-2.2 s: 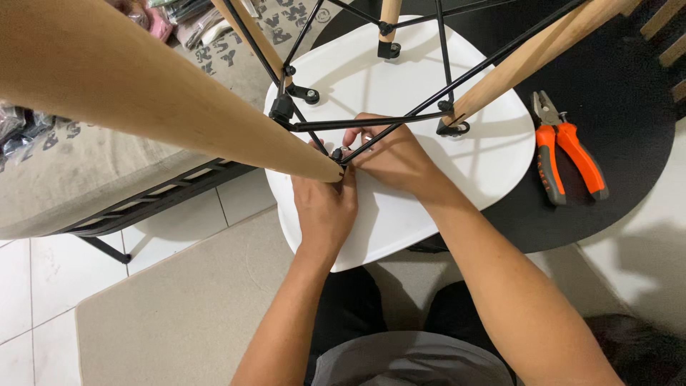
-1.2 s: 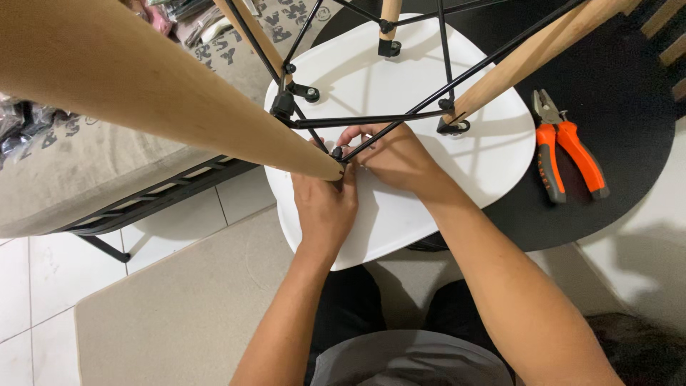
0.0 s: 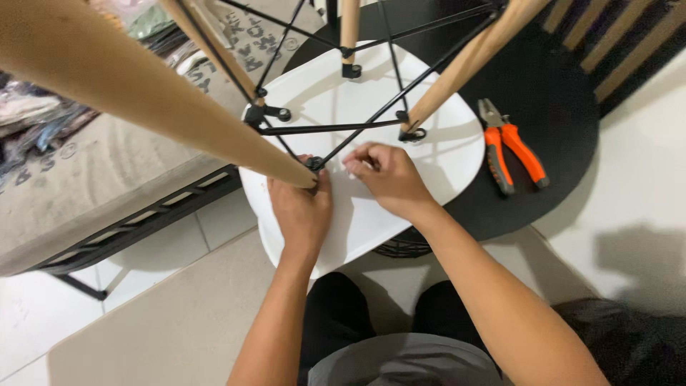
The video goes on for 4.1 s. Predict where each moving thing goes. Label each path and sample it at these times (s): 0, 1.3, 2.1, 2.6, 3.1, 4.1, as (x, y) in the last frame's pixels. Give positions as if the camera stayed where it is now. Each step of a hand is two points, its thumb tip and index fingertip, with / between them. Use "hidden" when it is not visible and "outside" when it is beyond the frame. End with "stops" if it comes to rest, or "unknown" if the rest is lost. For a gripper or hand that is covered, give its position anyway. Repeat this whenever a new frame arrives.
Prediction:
small silver hex key: (349, 163) (550, 96) (310, 103) (286, 109) (280, 122) (296, 117)
left hand: (324, 173)/(312, 166) (319, 172)/(308, 162) (323, 177)/(309, 166) (296, 197)/(280, 157) (277, 140)/(257, 111) (284, 136)/(264, 106)
right hand: (348, 164)/(345, 165) (533, 100)/(539, 77) (312, 102)/(306, 96) (286, 106)/(286, 105) (282, 119)/(278, 116) (282, 121)/(284, 116)

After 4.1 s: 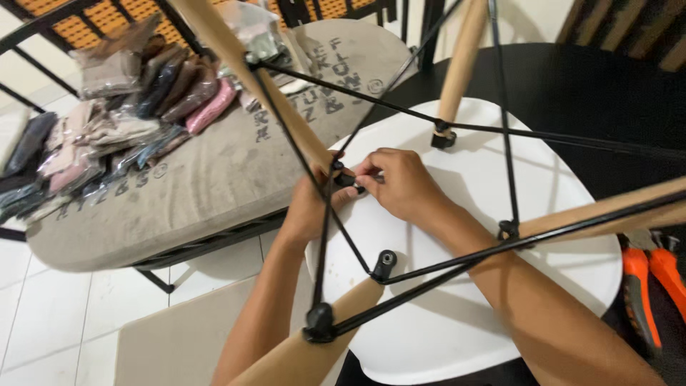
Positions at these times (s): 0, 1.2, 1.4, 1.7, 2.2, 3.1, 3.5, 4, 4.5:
small silver hex key: (375, 176) hidden hidden hidden (363, 183) (374, 165) (366, 168) hidden hidden
right hand: (359, 178)/(362, 173) (363, 179)/(371, 176) (359, 179)/(367, 175) (354, 184)/(369, 180) (359, 178)/(360, 178) (359, 174)/(360, 168) (372, 155)/(397, 164) (358, 162)/(389, 170) (356, 167)/(386, 176)

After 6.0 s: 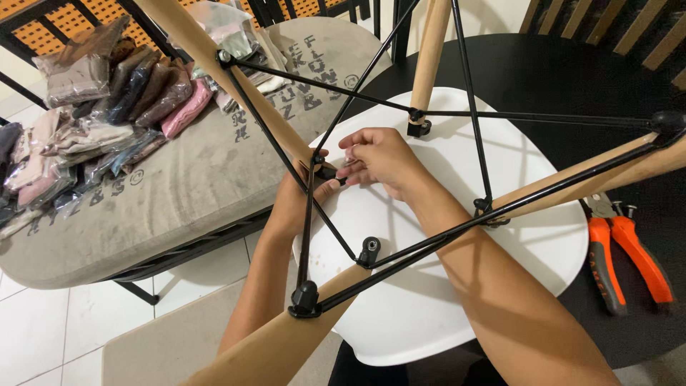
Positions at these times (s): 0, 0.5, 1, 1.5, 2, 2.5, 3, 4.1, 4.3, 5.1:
small silver hex key: (349, 158) (352, 167) (362, 164) (357, 168) (348, 172) (347, 171) hidden (341, 167) (339, 166) (345, 173)
left hand: (339, 184)/(323, 155) (341, 183)/(326, 153) (342, 183)/(328, 154) (342, 181)/(329, 153) (345, 181)/(330, 153) (341, 181)/(328, 153) (341, 181)/(328, 153) (345, 183)/(320, 135) stops
right hand: (350, 150)/(342, 150) (353, 173)/(360, 168) (343, 170)/(342, 163) (345, 168)/(348, 161) (340, 173)/(352, 171) (346, 172)/(352, 169) (347, 168)/(344, 166) (332, 155)/(334, 145) (329, 151)/(331, 141) (355, 162)/(366, 163)

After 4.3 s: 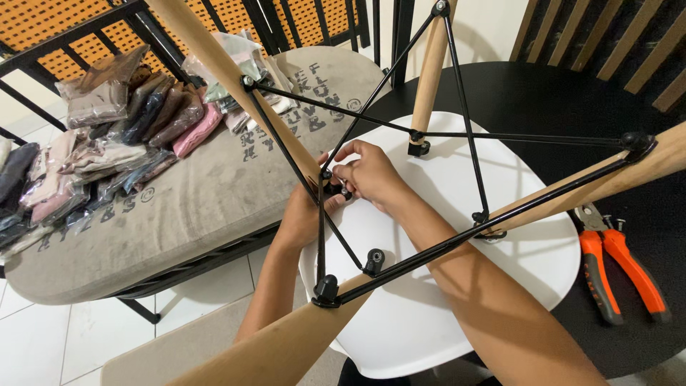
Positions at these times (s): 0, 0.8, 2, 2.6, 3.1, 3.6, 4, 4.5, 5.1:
small silver hex key: (343, 184) (349, 191) (349, 182) (349, 186) (349, 189) (352, 178) (355, 170) (360, 173) (356, 179)
right hand: (334, 171)/(336, 161) (359, 180)/(369, 182) (351, 183)/(356, 183) (346, 188)/(357, 186) (350, 187)/(352, 184) (340, 185)/(336, 181) (363, 168)/(349, 159) (360, 180)/(362, 171) (364, 184)/(364, 180)

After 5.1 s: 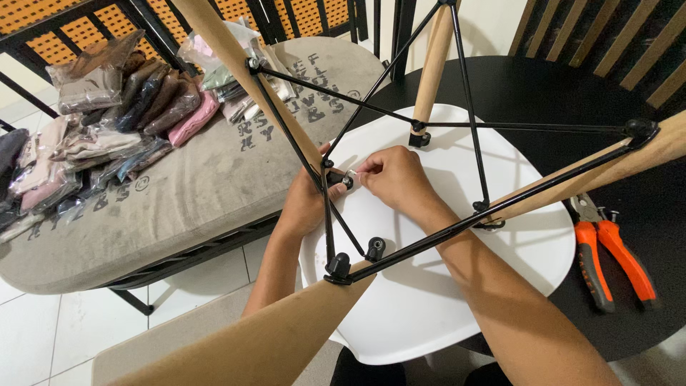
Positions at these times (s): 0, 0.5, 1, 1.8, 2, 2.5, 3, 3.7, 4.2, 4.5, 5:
right hand: (361, 177)/(361, 174) (354, 179)/(359, 177) (354, 183)/(357, 181) (345, 178)/(339, 170) (340, 173)/(335, 166) (355, 169)/(353, 162) (358, 170)/(361, 164) (350, 177)/(353, 169) (351, 177)/(355, 175) (352, 179)/(348, 172) (356, 175)/(337, 170)

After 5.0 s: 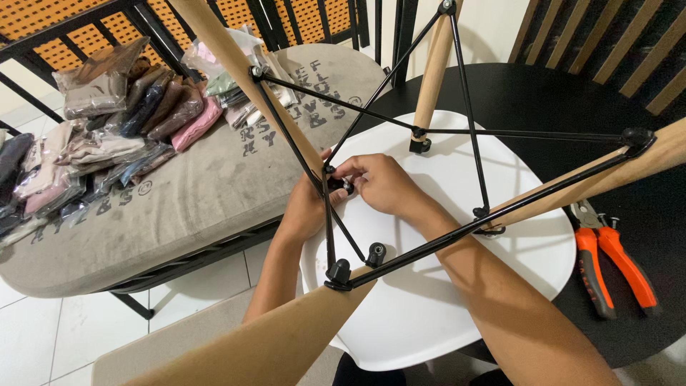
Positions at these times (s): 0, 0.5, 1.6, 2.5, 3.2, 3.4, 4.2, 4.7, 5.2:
small silver hex key: (346, 182) (344, 168) (356, 174) (354, 179) (360, 178) (359, 176) (348, 180) stops
right hand: (357, 180)/(338, 174) (345, 164)/(339, 157) (354, 172)/(359, 173) (353, 179)/(359, 181) (352, 182)/(352, 174) (353, 182)/(352, 173) (352, 177)/(357, 183) (344, 177)/(341, 164) (341, 160)/(341, 152)

